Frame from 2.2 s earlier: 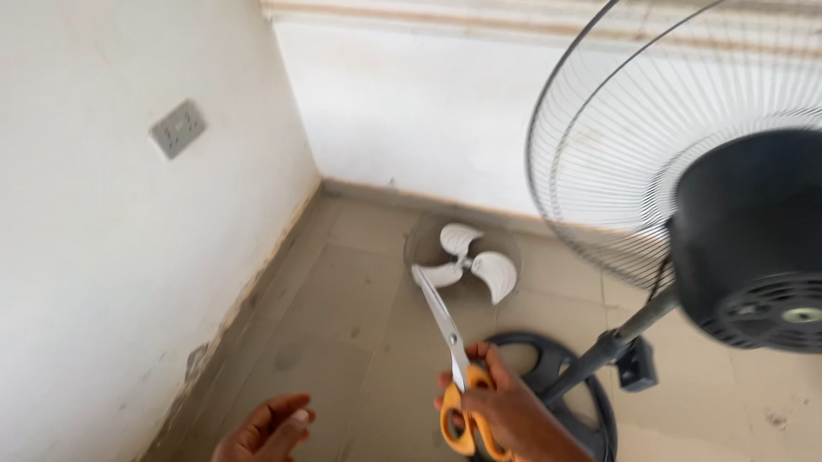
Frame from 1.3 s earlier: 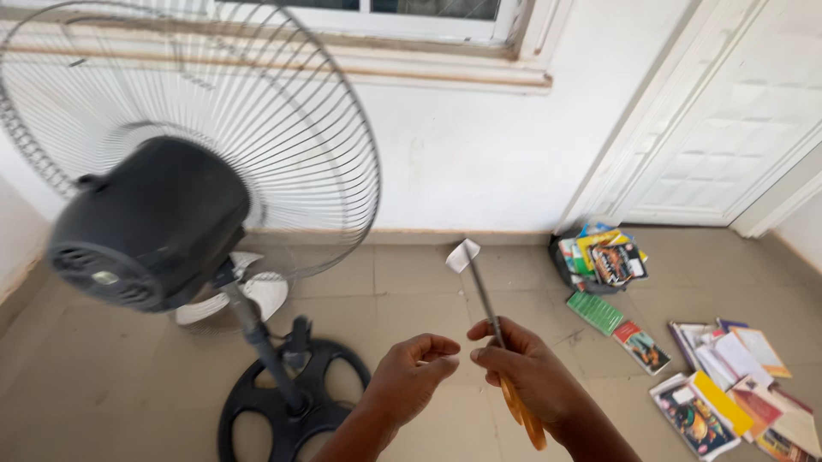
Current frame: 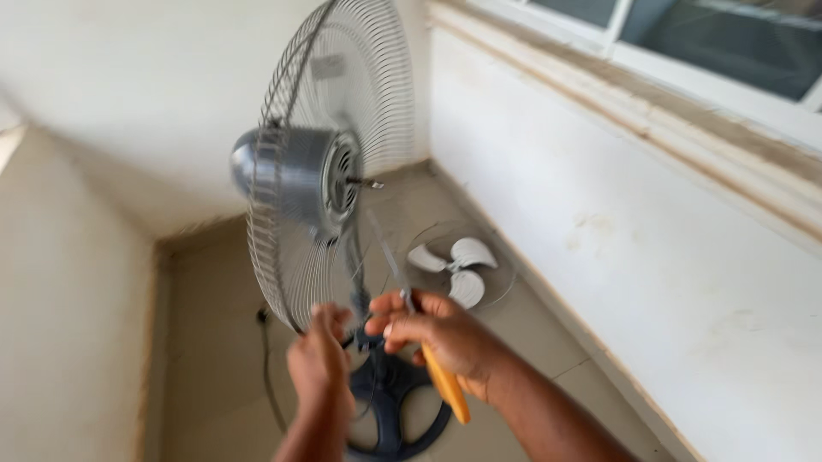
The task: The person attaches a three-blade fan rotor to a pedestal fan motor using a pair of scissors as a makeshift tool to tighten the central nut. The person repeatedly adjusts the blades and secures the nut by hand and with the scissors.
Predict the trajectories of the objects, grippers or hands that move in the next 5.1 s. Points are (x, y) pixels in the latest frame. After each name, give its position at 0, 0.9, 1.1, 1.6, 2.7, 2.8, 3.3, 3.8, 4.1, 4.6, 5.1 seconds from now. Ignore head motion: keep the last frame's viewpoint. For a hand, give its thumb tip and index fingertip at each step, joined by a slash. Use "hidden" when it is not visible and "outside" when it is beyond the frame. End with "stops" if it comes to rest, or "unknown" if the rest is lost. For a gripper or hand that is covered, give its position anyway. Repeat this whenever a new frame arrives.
orange-handled scissors: (416, 321) (470, 227) (480, 207) (533, 177) (477, 253) (475, 256) (475, 247) (480, 210) (487, 184) (530, 166) (519, 174)
three-blade metal fan rotor: (453, 267) (453, 267) (453, 267) (453, 267) (453, 267) (444, 257) (448, 245) (443, 215) (442, 188) (478, 152) (450, 171)
small metal screw: hidden hidden hidden hidden (437, 255) (437, 255) (437, 242) (437, 228) hidden hidden hidden
left hand: (319, 307)/(346, 315) (400, 223)/(407, 226) (430, 213)/(436, 217) (456, 176)/(459, 182) (437, 259)/(439, 261) (433, 260)/(432, 264) (428, 259)/(426, 263) (432, 226)/(434, 227) (437, 187)/(443, 189) (507, 141)/(506, 148) (496, 180)/(491, 184)
right hand: (393, 330)/(377, 316) (448, 217)/(442, 220) (463, 199)/(457, 202) (517, 165)/(516, 174) (466, 249)/(468, 252) (463, 252)/(468, 257) (464, 244)/(466, 248) (474, 213)/(474, 220) (481, 194)/(479, 200) (524, 186)/(523, 189) (511, 187)/(498, 186)

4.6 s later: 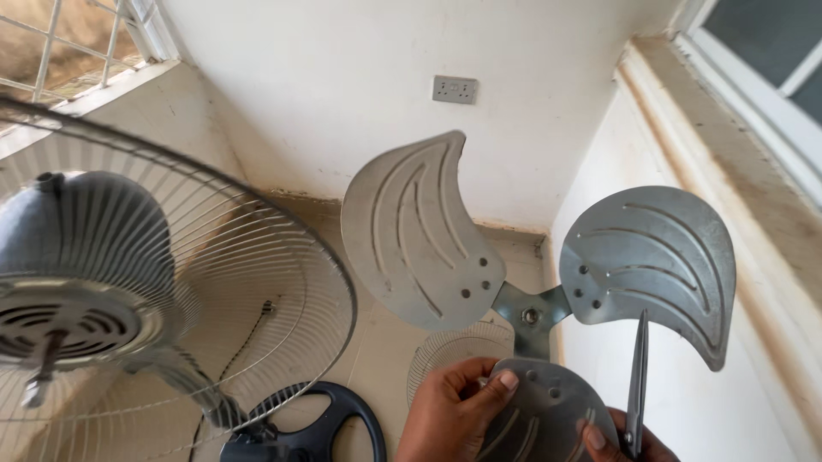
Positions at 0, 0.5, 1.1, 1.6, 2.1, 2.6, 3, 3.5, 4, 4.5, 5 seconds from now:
orange-handled scissors: (637, 398) outside outside outside outside outside outside outside outside (56, 433) (85, 426)
three-blade metal fan rotor: (530, 316) (292, 387) (14, 429) (103, 368) (99, 347) (122, 358) (131, 389) (130, 397) (97, 406) (136, 360) (155, 352)
small metal screw: hidden hidden hidden hidden hidden hidden (14, 412) outside outside hidden hidden
left hand: (511, 377)/(518, 381) outside outside outside/(46, 457) outside/(13, 398) (44, 408)/(65, 380) outside outside outside outside outside
right hand: (593, 429)/(596, 426) outside outside outside/(44, 413) outside/(57, 382) (16, 390)/(72, 387) (58, 400)/(94, 397) (67, 401)/(108, 388) (67, 406)/(48, 440) (107, 360)/(60, 370) (129, 368)/(92, 372)

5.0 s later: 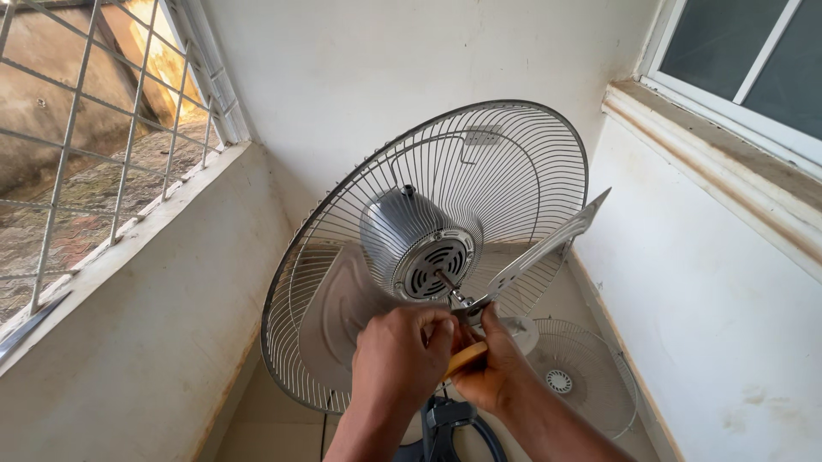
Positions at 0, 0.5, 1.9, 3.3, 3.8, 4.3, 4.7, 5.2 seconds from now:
orange-handled scissors: (470, 354) (460, 363) (495, 359) (532, 348) (479, 273) (475, 285) (472, 278) (467, 272)
left hand: (445, 326)/(448, 317) (434, 332)/(427, 356) (460, 319)/(454, 296) (461, 316)/(483, 325) (448, 320)/(459, 315) (452, 324)/(459, 325) (458, 327)/(462, 329) (461, 322)/(464, 327)
right hand: (493, 307)/(459, 320) (489, 300)/(456, 321) (478, 301)/(479, 313) (488, 349)/(481, 347) (471, 292)/(478, 291) (461, 290)/(481, 301) (465, 291)/(467, 291) (463, 291)/(469, 291)

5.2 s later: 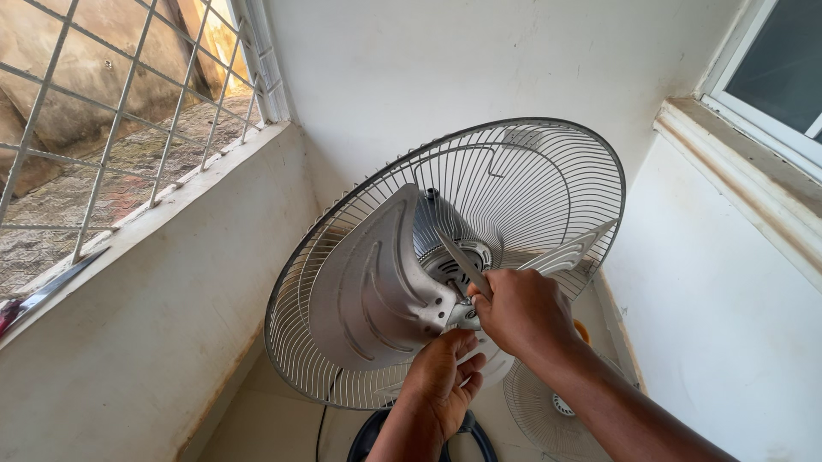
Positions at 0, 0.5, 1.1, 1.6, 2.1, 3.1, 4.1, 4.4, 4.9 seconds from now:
orange-handled scissors: (480, 281) (476, 284) (477, 292) (475, 294) (489, 289) (522, 357) (507, 346) (512, 340) (491, 370)
left hand: (468, 329)/(471, 334) (467, 326)/(464, 333) (468, 326)/(475, 333) (484, 341)/(482, 333) (468, 341)/(482, 296) (464, 310)/(467, 304) (459, 297)/(459, 289) (446, 294)/(448, 294) (434, 304)/(433, 290)
right hand: (474, 300)/(480, 300) (471, 296)/(480, 298) (470, 300)/(485, 311) (475, 307)/(491, 318) (479, 296)/(498, 313) (484, 324)/(480, 312) (475, 317)/(474, 306) (480, 313)/(482, 308) (494, 313)/(484, 319)

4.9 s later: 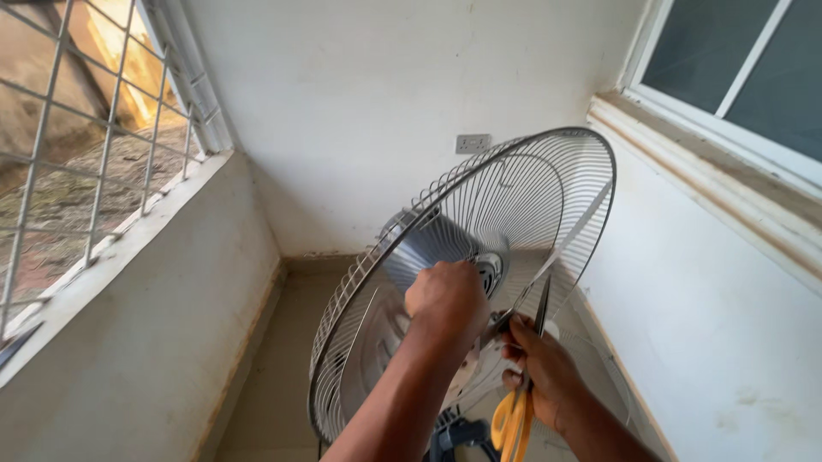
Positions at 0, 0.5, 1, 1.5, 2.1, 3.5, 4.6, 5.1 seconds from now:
orange-handled scissors: (527, 375) (541, 390) (530, 388) (529, 383) stops
three-blade metal fan rotor: (495, 329) (511, 349) (503, 343) (503, 335) (507, 331) (502, 325) (496, 325) (493, 326)
left hand: (475, 323)/(468, 308) (468, 310)/(464, 304) (477, 305)/(467, 309) (486, 306)/(476, 308) (501, 299)/(495, 297) (491, 284)/(480, 290) (492, 291)/(478, 296) (482, 305)/(471, 306)
right hand: (518, 319)/(508, 326) (525, 326)/(516, 336) (522, 328)/(514, 339) (524, 323)/(510, 328) (526, 326)/(513, 329) (511, 324)/(489, 316) (500, 325)/(485, 317) (497, 326)/(486, 340)

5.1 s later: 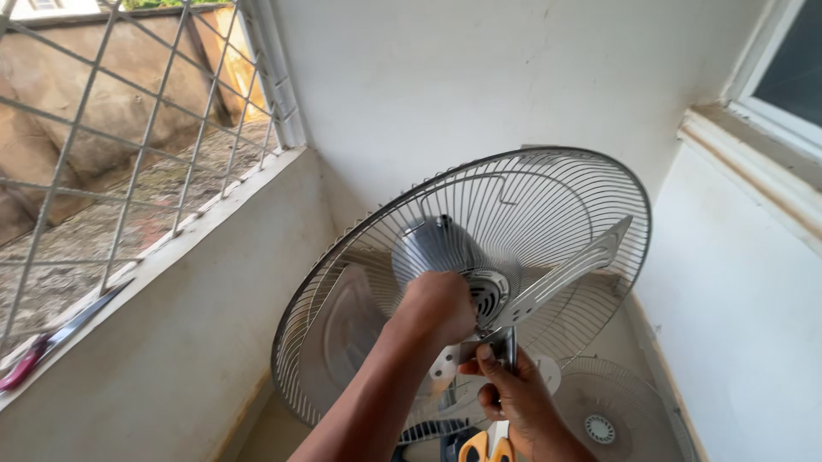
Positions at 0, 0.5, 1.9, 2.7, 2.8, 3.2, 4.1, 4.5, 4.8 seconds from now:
orange-handled scissors: (501, 411) (503, 409) (509, 387) stops
left hand: (463, 319)/(453, 318) (471, 328)/(458, 330) (472, 337)/(467, 332) (469, 336)/(482, 330) (470, 337)/(484, 329) (468, 336)/(483, 330) (479, 342)/(483, 331) stops

